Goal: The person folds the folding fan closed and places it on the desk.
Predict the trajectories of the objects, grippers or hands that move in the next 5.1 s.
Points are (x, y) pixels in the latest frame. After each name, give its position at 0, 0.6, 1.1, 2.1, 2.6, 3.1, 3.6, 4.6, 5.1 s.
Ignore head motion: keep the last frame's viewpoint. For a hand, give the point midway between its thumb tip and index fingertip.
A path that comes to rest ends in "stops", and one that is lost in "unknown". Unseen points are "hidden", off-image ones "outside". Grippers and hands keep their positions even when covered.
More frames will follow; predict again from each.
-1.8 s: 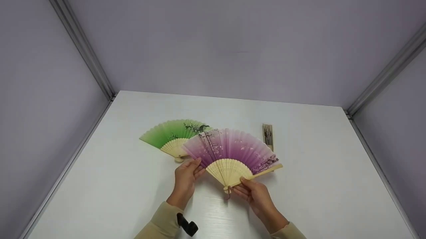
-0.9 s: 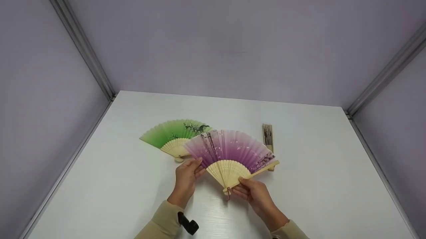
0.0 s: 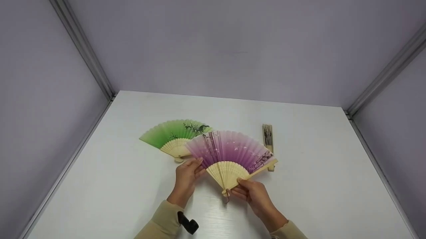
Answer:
right hand: (236, 178) (235, 178) (234, 179) (232, 182) (231, 183) (231, 184) stops

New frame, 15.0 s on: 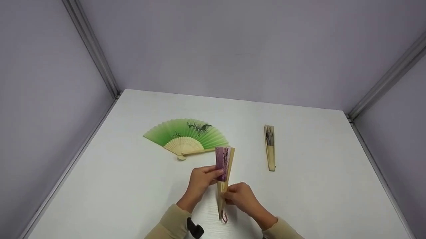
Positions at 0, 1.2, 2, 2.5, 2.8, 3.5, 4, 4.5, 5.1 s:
purple folding fan: (223, 178) (224, 179) (227, 177) (233, 163) (238, 151) (243, 139) (242, 143) stops
left hand: (223, 166) (225, 167) (227, 171) (231, 168) (235, 159) (240, 146) (240, 149) (240, 151) (239, 153)
right hand: (221, 194) (223, 194) (224, 190) (232, 174) (239, 160) (244, 147) (244, 150) (245, 152) (246, 153)

